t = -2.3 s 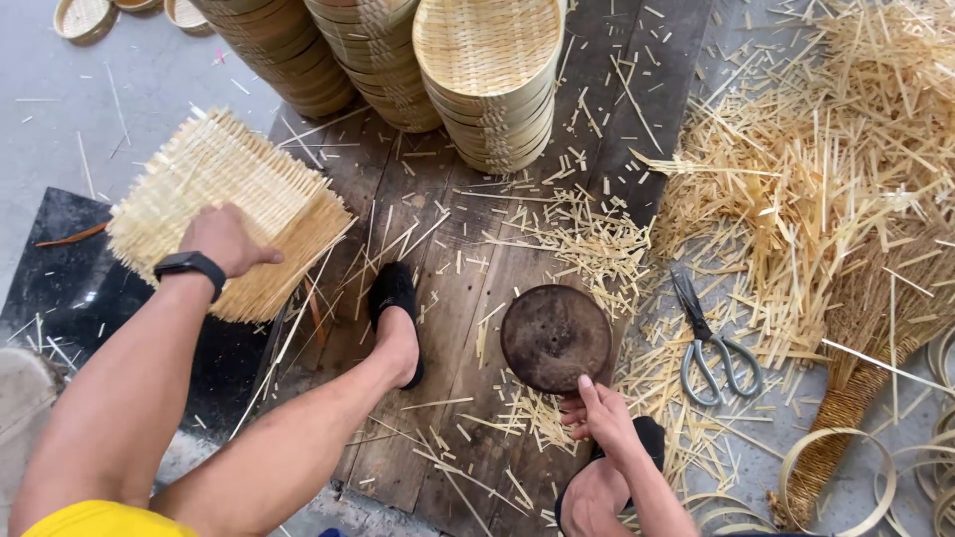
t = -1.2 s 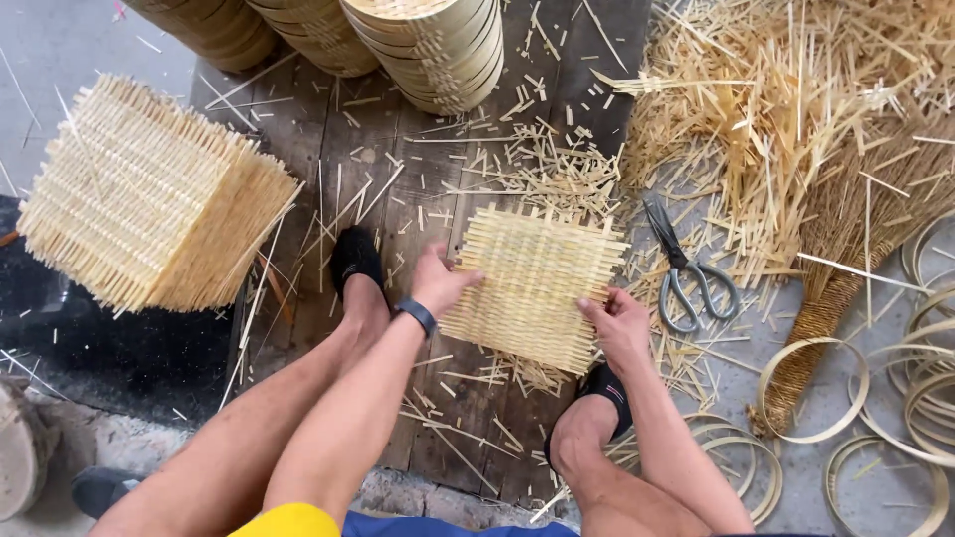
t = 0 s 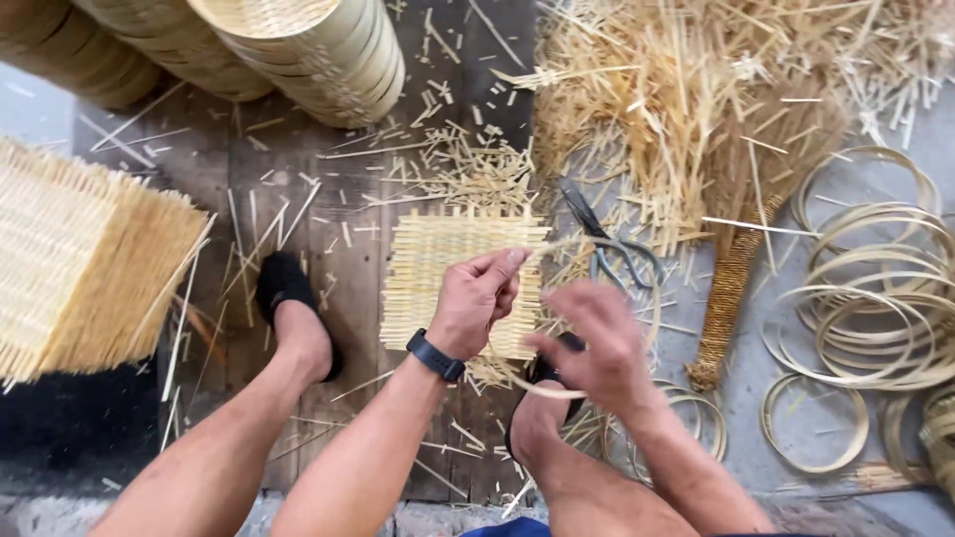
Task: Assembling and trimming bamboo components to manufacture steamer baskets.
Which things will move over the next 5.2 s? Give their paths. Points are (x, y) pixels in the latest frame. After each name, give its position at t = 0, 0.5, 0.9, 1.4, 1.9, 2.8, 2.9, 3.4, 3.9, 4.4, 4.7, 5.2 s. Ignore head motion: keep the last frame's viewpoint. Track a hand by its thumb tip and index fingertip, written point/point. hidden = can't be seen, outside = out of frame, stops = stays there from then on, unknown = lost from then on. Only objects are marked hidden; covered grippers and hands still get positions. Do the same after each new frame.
square woven bamboo mat: (455, 276) (455, 276) (455, 276) (455, 276) (455, 276) (455, 276) (455, 276) (455, 276) (455, 276) (484, 261) (465, 275) (466, 287)
thin bamboo ring: (579, 318) (541, 370) (521, 301) (516, 306) (480, 283) (470, 274) (469, 277) (471, 276) (475, 280) (493, 274) (477, 289) (473, 300)
left hand: (507, 252)/(524, 251) (492, 245)/(498, 310) (445, 240)/(478, 269) (448, 255)/(452, 280) (389, 244)/(395, 236) (409, 272)/(399, 265) (408, 274)/(400, 267) (409, 279)/(401, 274) (407, 276)/(402, 271) (465, 217)/(474, 212) (460, 235)/(468, 233) (461, 225)/(457, 236)
right hand: (527, 330)/(541, 293) (513, 302)/(501, 290) (551, 274)/(550, 249) (578, 253)/(577, 284) (529, 260)/(538, 255) (517, 275)/(523, 266) (516, 275)/(522, 265) (516, 277)/(525, 269) (513, 282)/(523, 273) (436, 327)/(435, 276) (466, 269)/(465, 242) (473, 228)/(476, 236)

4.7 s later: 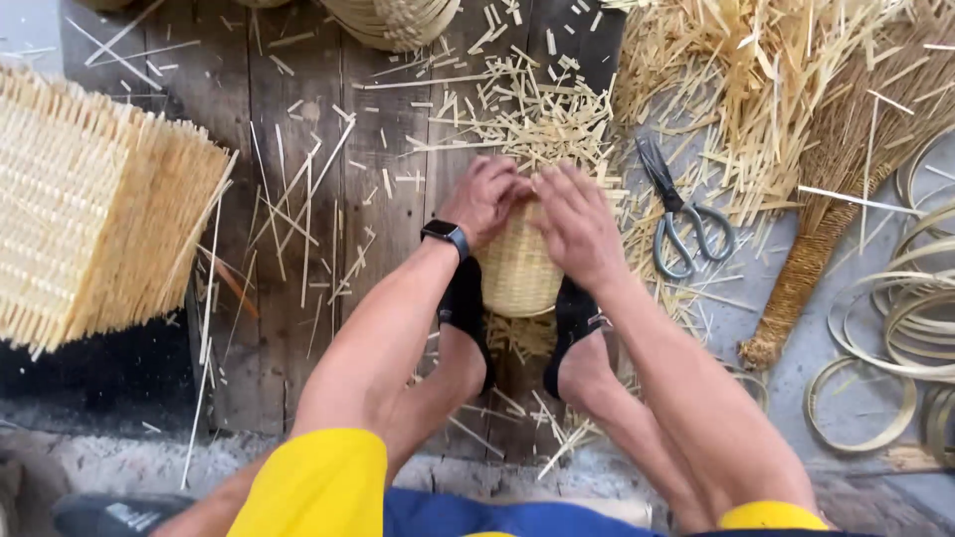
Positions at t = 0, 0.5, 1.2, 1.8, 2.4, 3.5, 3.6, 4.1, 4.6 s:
square woven bamboo mat: (521, 251) (517, 260) (514, 258) (528, 262) (556, 229) (533, 243) (534, 245) (534, 251) (529, 259)
round dark wooden mold: hidden hidden hidden (528, 262) (556, 227) (533, 239) (534, 245) (534, 251) (529, 259)
large metal scissors: (676, 209) (676, 209) (676, 209) (651, 222) (644, 220) (642, 331) (627, 311) (640, 272) (614, 255)
left hand: (514, 199)/(523, 197) (515, 187)/(508, 198) (487, 189)/(474, 215) (527, 308)/(536, 301) (607, 320)/(618, 269) (550, 281)/(557, 221) (551, 282)/(554, 221) (555, 282)/(555, 218) (540, 293)/(559, 229)
right hand: (525, 247)/(525, 215) (531, 193)/(532, 201) (781, 199)/(777, 219) (670, 270)/(687, 257) (638, 275)/(659, 256) (617, 352)/(643, 339) (606, 334)/(638, 319) (634, 291)/(670, 283) (615, 271)/(651, 252)

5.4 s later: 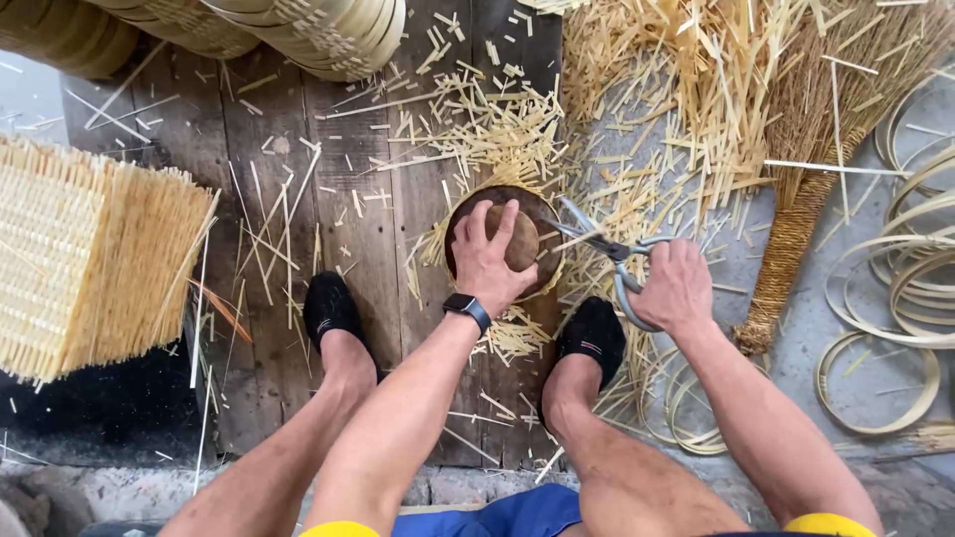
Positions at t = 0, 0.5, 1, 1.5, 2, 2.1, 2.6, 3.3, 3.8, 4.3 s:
large metal scissors: (616, 254) (601, 233) (595, 231) (591, 239) (576, 231) (580, 226) (571, 226) (594, 232) stops
left hand: (532, 274)/(518, 207) (542, 276)/(513, 205) (523, 299)/(539, 226) (526, 298)/(529, 221) (524, 291)/(521, 219) (519, 292)/(521, 219) (521, 296)/(513, 221) (521, 293)/(514, 221) (521, 288)/(505, 214) (502, 300)/(526, 235)
right hand: (616, 273)/(658, 258) (610, 255)/(642, 237) (600, 255)/(639, 229) (613, 268)/(624, 264) (598, 254)/(623, 228) (605, 246)/(623, 230) (589, 256)/(619, 227) (617, 245)/(635, 234) (612, 243)/(629, 236) (601, 253)/(635, 237)

